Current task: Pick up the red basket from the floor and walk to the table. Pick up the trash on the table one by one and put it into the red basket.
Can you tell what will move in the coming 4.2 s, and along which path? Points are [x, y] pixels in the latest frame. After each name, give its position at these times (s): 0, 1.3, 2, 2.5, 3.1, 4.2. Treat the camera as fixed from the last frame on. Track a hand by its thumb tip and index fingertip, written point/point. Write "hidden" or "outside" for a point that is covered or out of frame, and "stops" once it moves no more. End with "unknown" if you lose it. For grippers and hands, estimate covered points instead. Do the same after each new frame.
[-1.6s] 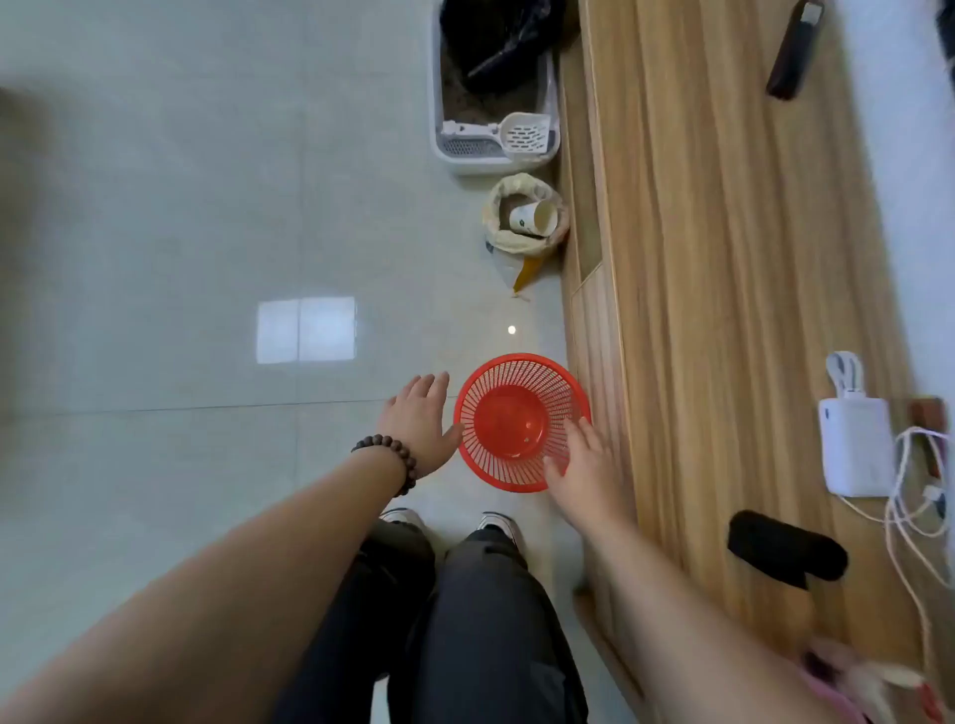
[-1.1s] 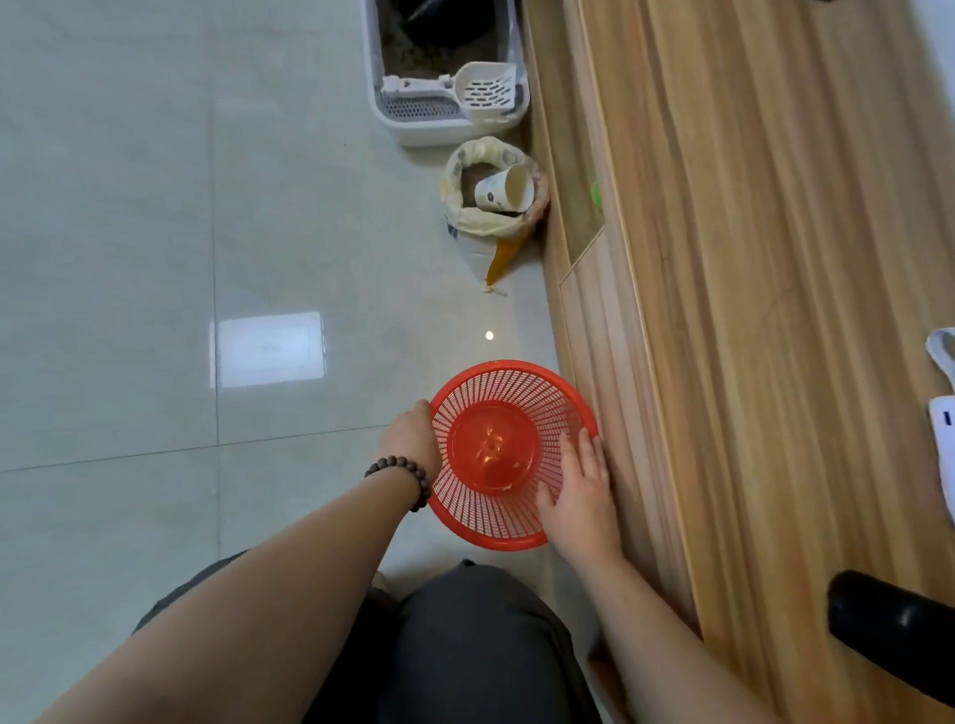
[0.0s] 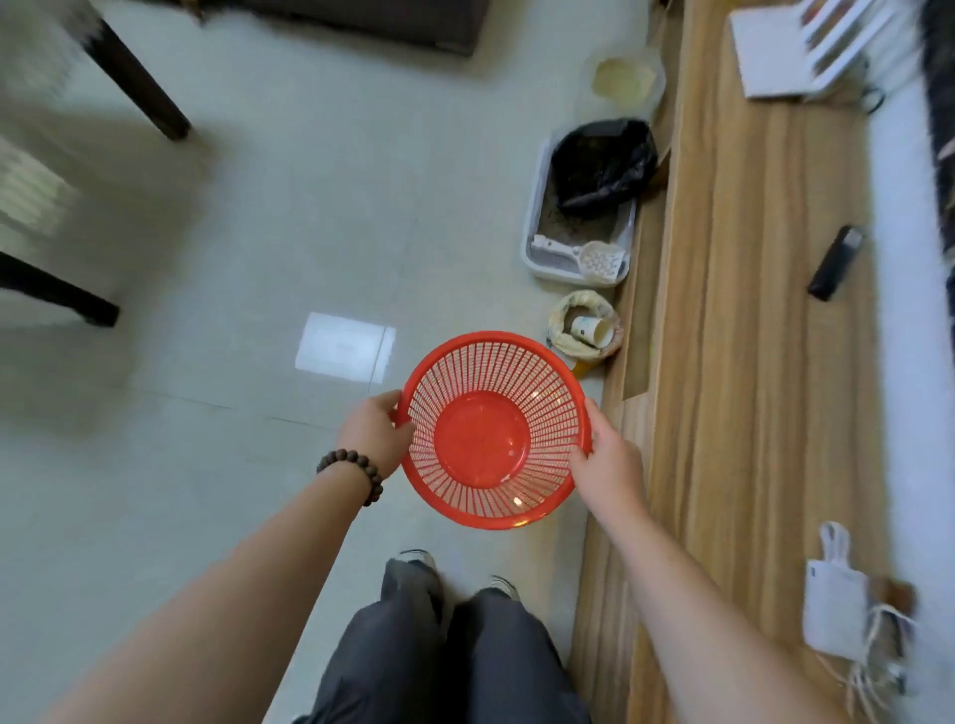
red plastic basket: [492, 430] outside outside outside outside outside
left hand: [417, 413]/[419, 400] outside outside outside outside outside
right hand: [573, 436]/[573, 390] outside outside outside outside outside

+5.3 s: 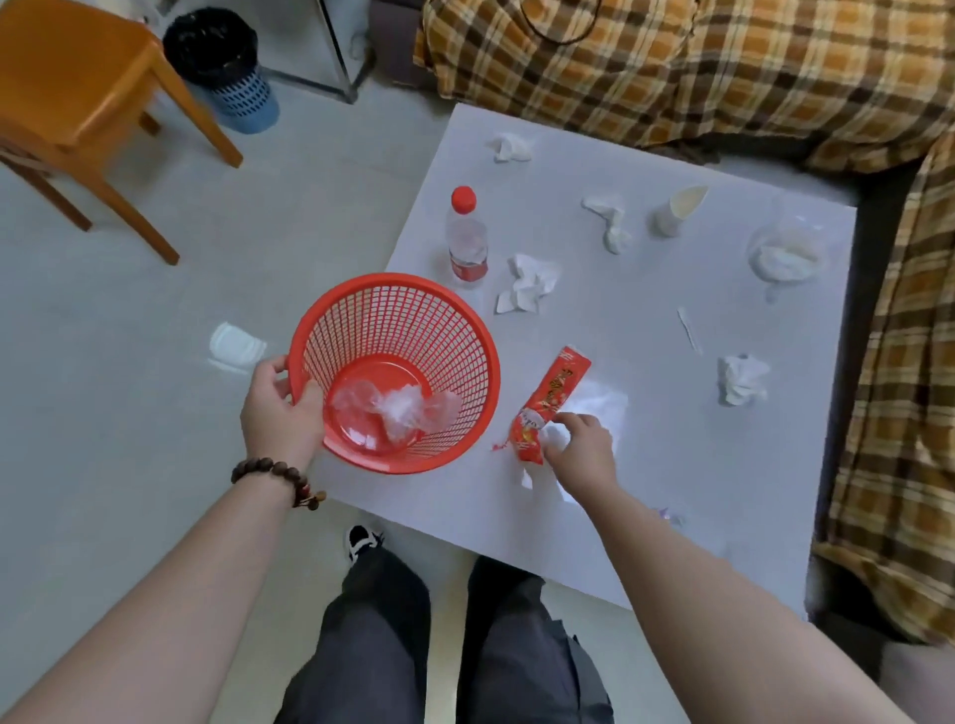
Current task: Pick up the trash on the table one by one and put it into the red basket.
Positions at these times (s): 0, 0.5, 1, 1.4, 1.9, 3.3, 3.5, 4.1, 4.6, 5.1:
red plastic basket: [394, 373] [397, 367] [396, 377] [428, 376] [364, 337] [404, 328] [399, 361] [517, 423] [568, 497] [597, 531]
crumpled clear plastic wrap: [400, 408] [424, 391] [418, 401] [392, 387] [404, 367] [411, 368] [411, 401] [539, 478] [613, 526] [639, 555]
red snack wrapper: [546, 403] [549, 391] [533, 396] [438, 372] [370, 348] [347, 389] [341, 415] [461, 473] [566, 560] [598, 589]
plastic bottle with red cap: [467, 237] [467, 237] [467, 237] [467, 237] [467, 237] [410, 308] [418, 330] [535, 410] [575, 468] [598, 500]
clear package with pink label: [674, 561] [674, 561] [674, 561] [674, 561] [674, 561] [674, 561] [674, 561] [674, 561] [674, 561] [706, 603]
left hand: [313, 380]/[303, 361] [320, 377]/[309, 366] [315, 381]/[305, 369] [334, 373]/[327, 355] [271, 350]/[261, 342] [295, 320]/[287, 306] [290, 338]/[284, 326] [422, 395]/[421, 380] [493, 512]/[479, 493] [526, 545]/[519, 534]
right hand: [544, 435]/[553, 417] [519, 428]/[534, 382] [533, 391]/[531, 385] [421, 371]/[431, 335] [458, 271]/[472, 249] [416, 306]/[414, 262] [417, 328]/[425, 263] [717, 534]/[757, 492] [690, 598]/[719, 538] [728, 576]/[716, 529]

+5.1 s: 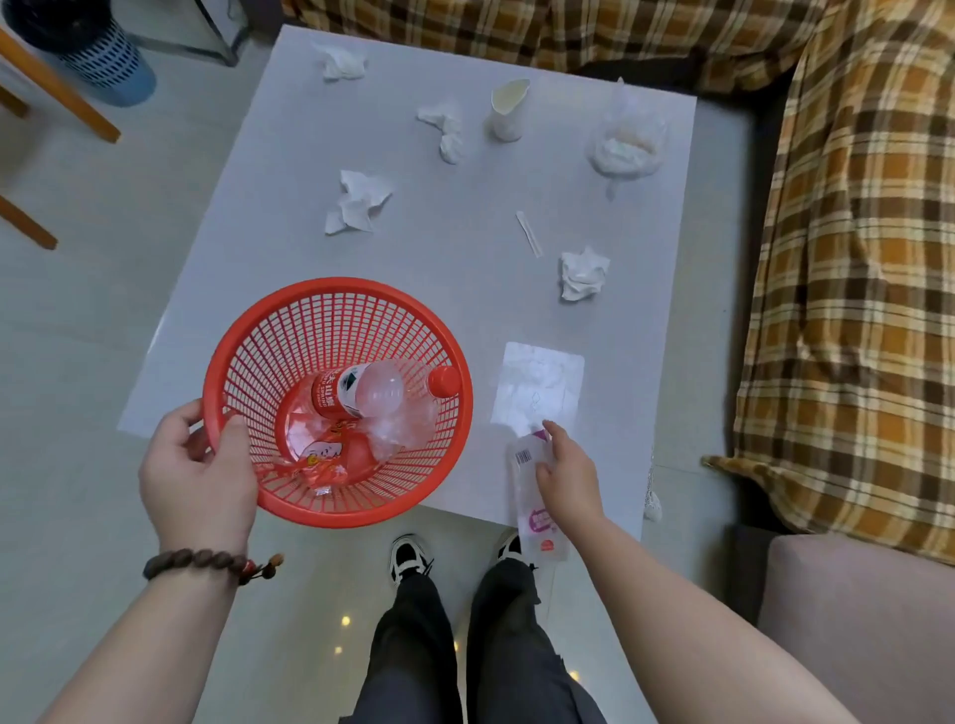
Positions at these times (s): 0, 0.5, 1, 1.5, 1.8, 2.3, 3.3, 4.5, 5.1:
red plastic basket: [337, 402] [348, 395] [405, 407] [324, 383] [182, 338] [85, 198] [126, 199] [387, 185] [420, 217]
crumpled clear plastic wrap: [400, 428] [385, 436] [380, 430] [374, 423] [246, 375] [130, 234] [163, 224] [442, 214] [471, 243]
red snack wrapper: [324, 455] [300, 461] [334, 503] [287, 481] [164, 430] [52, 265] [94, 258] [347, 243] [385, 264]
plastic bottle with red cap: [380, 388] [371, 386] [508, 397] [344, 362] [231, 320] [122, 190] [159, 186] [425, 173] [455, 207]
clear package with pink label: [537, 497] [547, 363] [349, 397] [282, 378] [154, 354] [75, 221] [115, 223] [356, 203] [389, 231]
crumpled white tissue: [358, 202] [358, 202] [358, 202] [358, 202] [358, 202] [358, 202] [321, 202] [395, 229] [425, 255]
crumpled white tissue: [583, 273] [583, 273] [583, 273] [583, 273] [583, 273] [583, 273] [583, 273] [579, 274] [563, 272]
left hand: [230, 413]/[221, 401] [233, 400]/[220, 381] [238, 389]/[229, 370] [168, 385]/[161, 374] [18, 355]/[10, 343] outside [19, 197]/[11, 190] [297, 176]/[287, 168] [339, 203]/[333, 196]
right hand: [551, 464]/[542, 420] [591, 286]/[617, 269] [377, 343]/[365, 349] [370, 343]/[370, 257] [352, 298]/[368, 238] [332, 231]/[349, 199] [339, 197]/[334, 201] [567, 260]/[586, 229] [578, 250]/[582, 263]

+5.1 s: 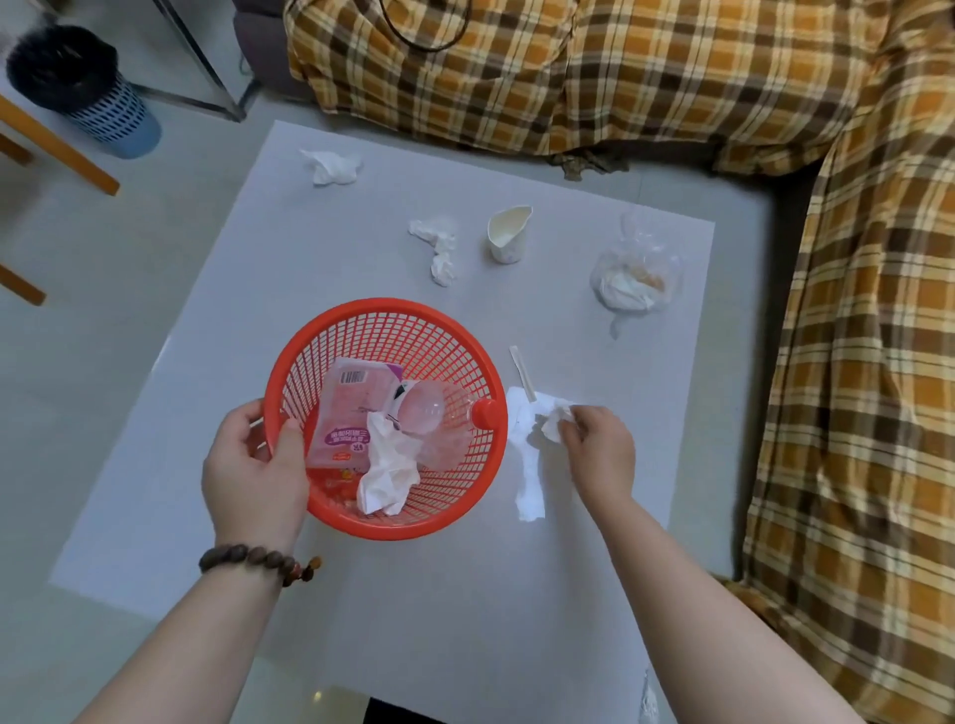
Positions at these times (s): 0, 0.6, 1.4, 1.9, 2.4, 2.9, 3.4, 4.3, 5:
red plastic basket: [385, 418] [368, 465] [720, 707] outside [889, 637] [642, 307] [498, 413] [514, 528] [544, 346]
plastic bottle with red cap: [427, 408] [433, 450] outside outside [954, 599] [682, 261] [507, 358] [503, 469] [548, 263]
clear package with pink label: [354, 412] [298, 432] [682, 630] outside [872, 597] [606, 280] [464, 415] [485, 538] [501, 359]
crumpled white tissue: [388, 466] [328, 550] [589, 702] outside [815, 700] [623, 379] [532, 471] [559, 557] [577, 406]
crumpled white tissue: [558, 421] [376, 456] [609, 625] outside [756, 609] [609, 362] [515, 446] [544, 538] [544, 404]
left hand: [286, 413]/[281, 402] [199, 436]/[189, 418] [549, 634]/[560, 621] outside [776, 696]/[756, 664] [543, 367]/[532, 355] [464, 519]/[438, 520] [526, 635]/[504, 646] [518, 445]/[501, 451]
right hand: [573, 424]/[576, 442] [316, 531]/[331, 442] outside/[909, 666] outside outside [715, 241]/[715, 198] [515, 315]/[488, 292] [521, 359]/[518, 369] [552, 373]/[516, 359]

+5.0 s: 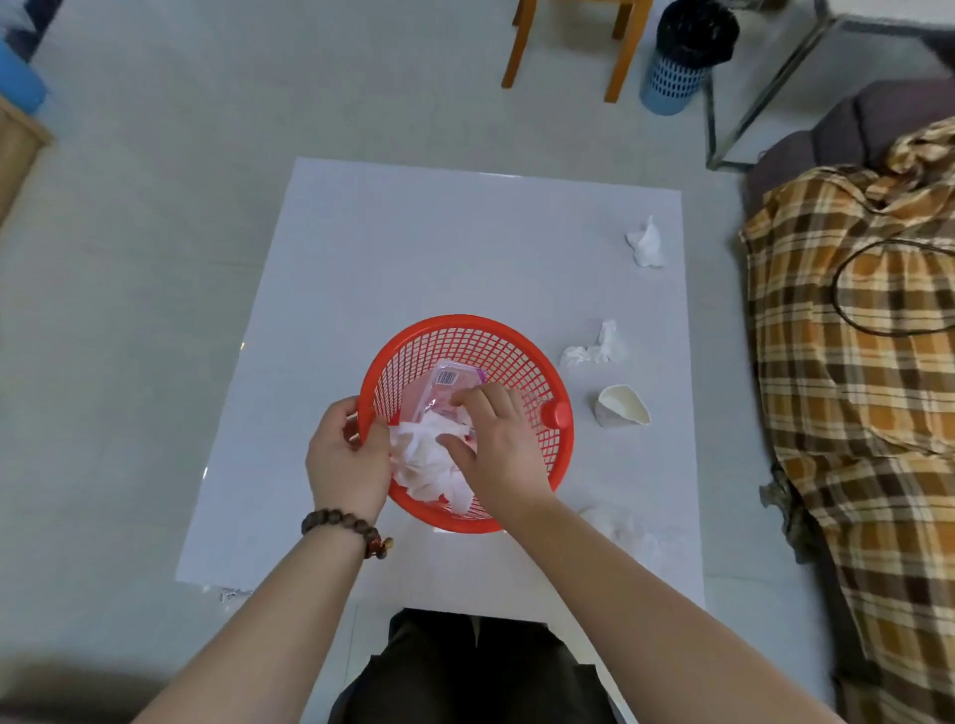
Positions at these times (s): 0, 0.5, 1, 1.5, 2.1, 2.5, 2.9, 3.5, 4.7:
red plastic basket: [466, 422] [500, 435] [495, 433] [519, 422] [497, 399] [454, 409] [464, 426] [514, 418] [760, 574]
plastic bottle with red cap: [539, 413] [539, 440] [534, 440] [510, 388] [536, 392] [494, 397] [501, 413] [562, 408] [826, 578]
clear package with pink label: [446, 388] [493, 408] [490, 407] [482, 391] [485, 355] [442, 368] [456, 374] [483, 387] [748, 544]
crumpled white tissue: [422, 460] [459, 466] [458, 462] [481, 454] hidden hidden hidden hidden hidden
crumpled white tissue: [439, 448] [484, 470] [482, 467] [511, 469] hidden hidden hidden hidden hidden
clear plastic bag with scraps: [619, 531] [601, 536] [592, 534] [569, 392] [468, 413] [422, 430] [434, 445] [452, 462] [656, 569]
squashed paper cup: [621, 406] [621, 406] [621, 406] [621, 406] [621, 406] [621, 406] [608, 367] [454, 427] [728, 588]
left hand: [377, 409]/[373, 399] [428, 413]/[425, 398] [427, 410]/[426, 394] [443, 404]/[433, 386] [420, 381]/[411, 373] [390, 397]/[379, 390] [393, 419]/[387, 408] [400, 391]/[398, 377] [645, 532]/[645, 515]
right hand: [443, 432]/[451, 402] [611, 548]/[652, 510] [626, 550]/[620, 550] [614, 416]/[608, 419] [591, 408]/[618, 368] [607, 422]/[621, 375] [608, 377]/[610, 338] [465, 444]/[437, 384] [878, 600]/[875, 564]

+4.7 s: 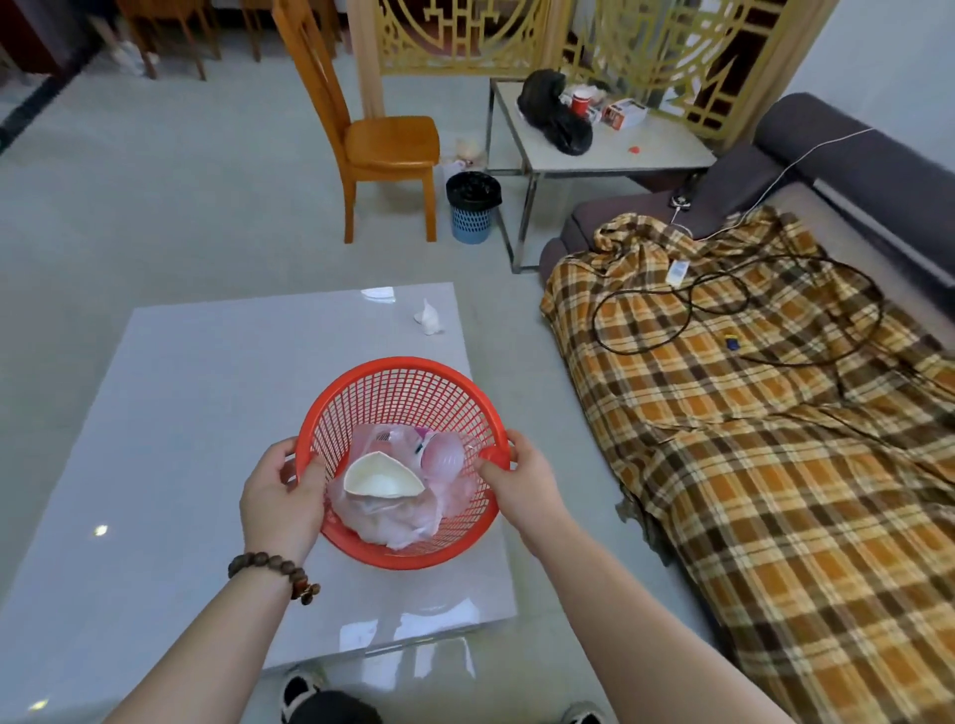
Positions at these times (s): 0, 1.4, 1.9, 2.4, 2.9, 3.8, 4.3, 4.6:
red plastic basket: [403, 463] [401, 319] [345, 404] [368, 454] [377, 421] [367, 325] [380, 336] [374, 296]
plastic bottle with red cap: [446, 455] [418, 299] [349, 375] [360, 428] [371, 399] [371, 306] [384, 320] [378, 280]
clear package with pink label: [388, 443] [379, 319] [328, 412] [356, 463] [363, 433] hidden hidden hidden
clear plastic bag with scraps: [388, 514] [419, 352] [386, 415] [408, 447] [414, 421] [396, 336] [411, 342] [402, 308]
squashed paper cup: [382, 478] [396, 345] [355, 429] [385, 472] [391, 440] [374, 348] [390, 357] [381, 319]
long twisted white tissue: hidden hidden hidden [389, 414] [347, 375] [354, 348] [372, 359] [363, 319]
small crumpled white tissue: [428, 318] [428, 318] [428, 318] [428, 318] [428, 318] [428, 318] [425, 319] [362, 246]
left hand: [315, 452]/[315, 441] [345, 348]/[339, 343] [328, 460]/[311, 464] [376, 500]/[364, 502] [375, 461]/[363, 466] [344, 347]/[334, 360] [361, 359]/[354, 362] [351, 319]/[343, 323]
right hand: [477, 459]/[481, 441] [434, 287]/[427, 277] [352, 352]/[335, 349] [411, 399]/[384, 399] [368, 354]/[356, 359] [414, 296]/[395, 287] [424, 316]/[420, 322] [358, 247]/[351, 246]

